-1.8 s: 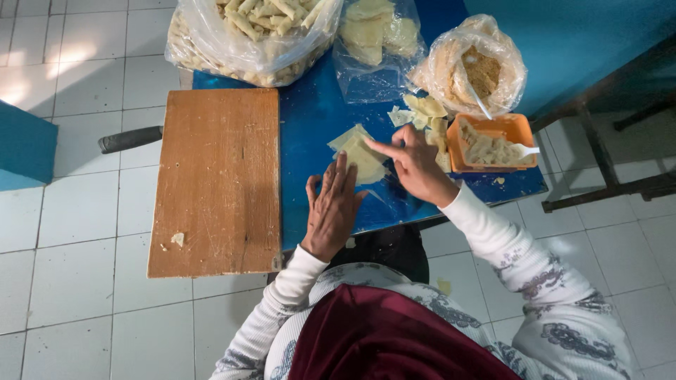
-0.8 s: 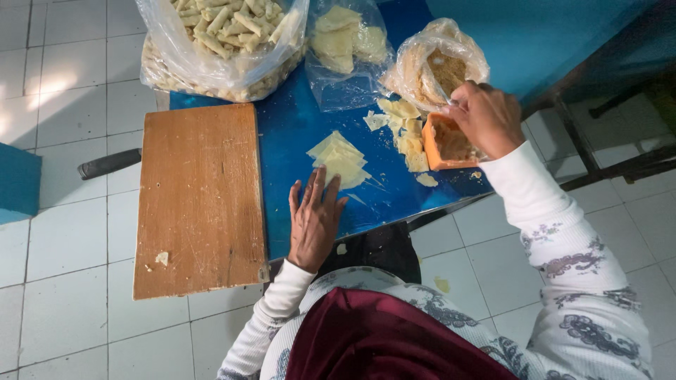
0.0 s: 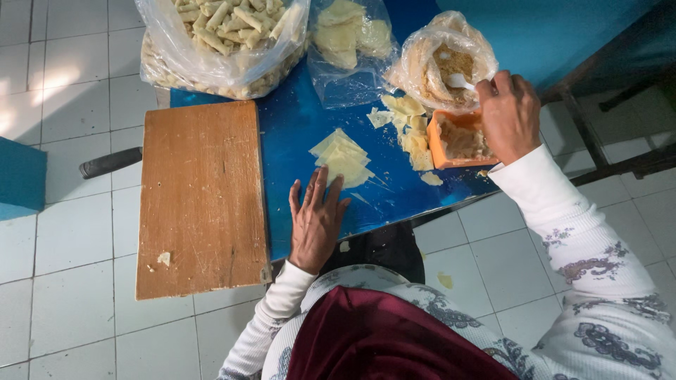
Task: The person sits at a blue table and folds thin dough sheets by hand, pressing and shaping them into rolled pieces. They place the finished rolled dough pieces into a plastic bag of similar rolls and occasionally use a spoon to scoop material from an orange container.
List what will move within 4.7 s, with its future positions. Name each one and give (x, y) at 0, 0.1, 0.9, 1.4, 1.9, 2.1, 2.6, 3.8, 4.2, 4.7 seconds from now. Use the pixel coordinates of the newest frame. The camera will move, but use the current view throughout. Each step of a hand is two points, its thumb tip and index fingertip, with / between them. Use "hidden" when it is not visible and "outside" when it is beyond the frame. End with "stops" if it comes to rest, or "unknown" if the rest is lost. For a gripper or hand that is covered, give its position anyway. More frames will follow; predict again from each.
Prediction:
white plastic filling spoon: (468, 85) (468, 83) (473, 89) (469, 94) (473, 88) (430, 116) (360, 169) (462, 74) (458, 97) (458, 97)
left hand: (346, 200)/(339, 177) (346, 201)/(339, 178) (333, 188)/(317, 171) (329, 184)/(322, 178) (330, 182)/(327, 173) (329, 181)/(321, 167) (330, 178)/(320, 161) (333, 178)/(329, 159) stops
right hand: (484, 96)/(486, 92) (485, 92)/(488, 91) (493, 93)/(491, 90) (489, 94)/(489, 95) (496, 92)/(494, 89) (452, 120)/(447, 114) (387, 169)/(384, 165) (479, 86)/(480, 85) (390, 164)/(386, 155) (369, 171)/(369, 164)

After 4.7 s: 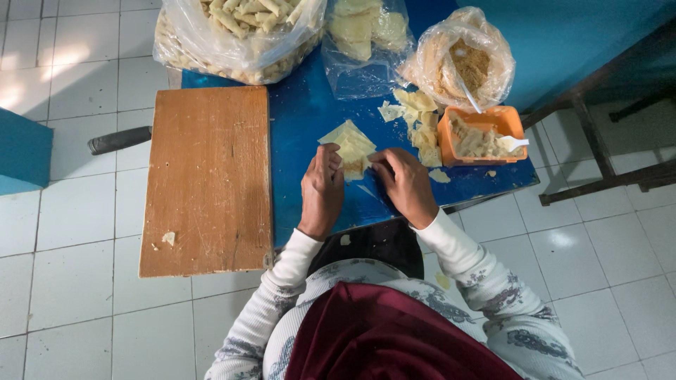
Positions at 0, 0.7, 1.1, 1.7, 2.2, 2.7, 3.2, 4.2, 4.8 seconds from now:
thin pale dough sheet: (352, 153) (351, 157) (351, 152) (352, 156) (351, 153) (350, 153) (351, 152) (348, 141) (359, 131)
left hand: (340, 170)/(336, 148) (353, 183)/(346, 154) (344, 164)/(347, 160) (345, 166)/(346, 163) (345, 156)/(342, 157) (346, 165)/(347, 154) (339, 161)/(344, 149) (358, 185)/(353, 162) (359, 184)/(353, 161)
right hand: (375, 165)/(376, 158) (366, 173)/(363, 165) (364, 158)/(365, 152) (357, 167)/(359, 159) (358, 161)/(356, 154) (358, 158)/(357, 151) (362, 158)/(357, 149) (359, 143)/(344, 112) (365, 133)/(358, 110)

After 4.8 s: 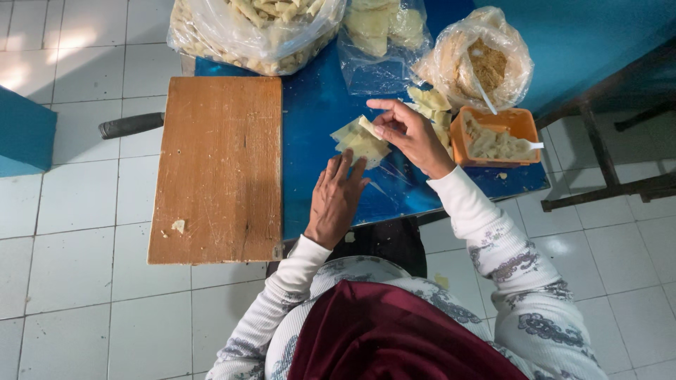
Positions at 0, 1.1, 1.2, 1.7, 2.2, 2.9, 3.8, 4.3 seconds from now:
white plastic filling spoon: (485, 96) (485, 96) (485, 96) (491, 90) (490, 93) (424, 123) (380, 152) (499, 78)
left hand: (367, 180)/(362, 158) (359, 187)/(357, 156) (349, 186)/(350, 155) (342, 173)/(330, 150) (342, 165)/(333, 155) (338, 164)/(331, 154) (343, 159)/(338, 155) (342, 155)/(343, 145)
right hand: (376, 130)/(370, 106) (476, 54)/(474, 45) (491, 76)/(494, 71) (501, 101)/(500, 91) (510, 103)/(505, 95) (449, 137)/(442, 130) (409, 154)/(405, 149) (521, 96)/(517, 98)

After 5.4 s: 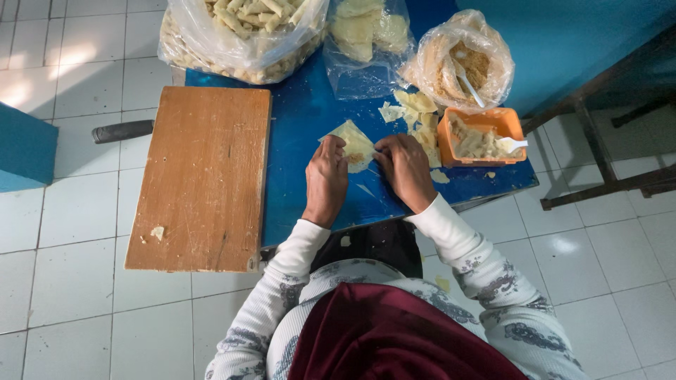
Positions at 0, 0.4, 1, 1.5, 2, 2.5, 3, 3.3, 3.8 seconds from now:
left hand: (345, 159)/(342, 144) (344, 157)/(342, 143) (354, 172)/(345, 147) (346, 156)/(348, 151) (349, 160)/(348, 152) (344, 155)/(343, 153) stops
right hand: (377, 152)/(381, 146) (373, 152)/(375, 147) (373, 162)/(364, 154) (363, 148)/(367, 144) (365, 154)/(358, 148) (359, 157)/(359, 148) (356, 155)/(359, 147) (356, 153)/(357, 144) (357, 149)/(357, 141)

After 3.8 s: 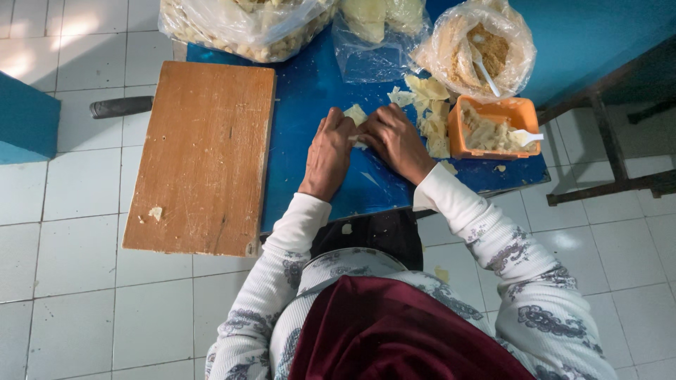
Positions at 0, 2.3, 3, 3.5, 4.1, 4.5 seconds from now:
white plastic filling spoon: (486, 75) hidden (480, 73) (496, 66) (495, 78) (496, 78)
thin pale dough sheet: hidden (360, 127) (361, 128) (389, 146) (354, 170) (351, 170)
left hand: (348, 141)/(351, 131) (345, 143)/(345, 128) (344, 121)/(339, 112) (379, 139)/(369, 140) (332, 169)/(327, 167) (331, 173)/(326, 154)

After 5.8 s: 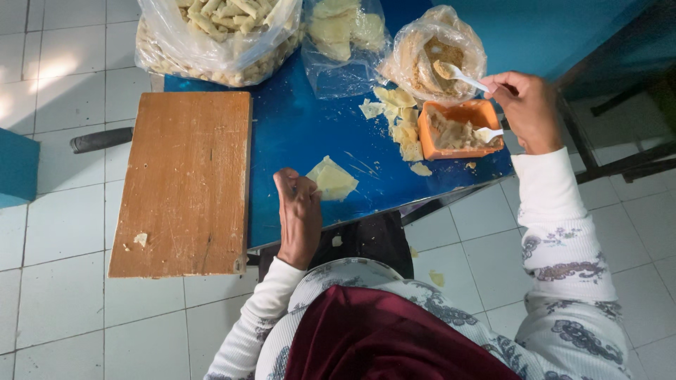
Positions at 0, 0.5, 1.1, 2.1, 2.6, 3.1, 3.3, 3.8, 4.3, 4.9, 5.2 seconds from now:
white plastic filling spoon: (464, 77) (356, 173) (351, 182) (450, 85) stops
left hand: (315, 192)/(314, 189) (314, 188)/(313, 183) (323, 184)/(315, 171) (331, 198)/(324, 179) (334, 200)/(326, 180) (337, 204)/(331, 184) (332, 191)/(331, 185) (332, 188)/(331, 182) (331, 182)/(329, 178) (327, 180)/(327, 173) (327, 178)/(327, 174)
right hand: (487, 85)/(482, 80) (383, 171)/(378, 167) (393, 186)/(377, 177) (401, 143)/(392, 137) (362, 184)/(362, 177) (351, 190)/(348, 182) (348, 179)/(350, 175) (342, 186)/(340, 177) (343, 180)/(343, 173) (341, 178)/(344, 168) (342, 179)/(341, 167)

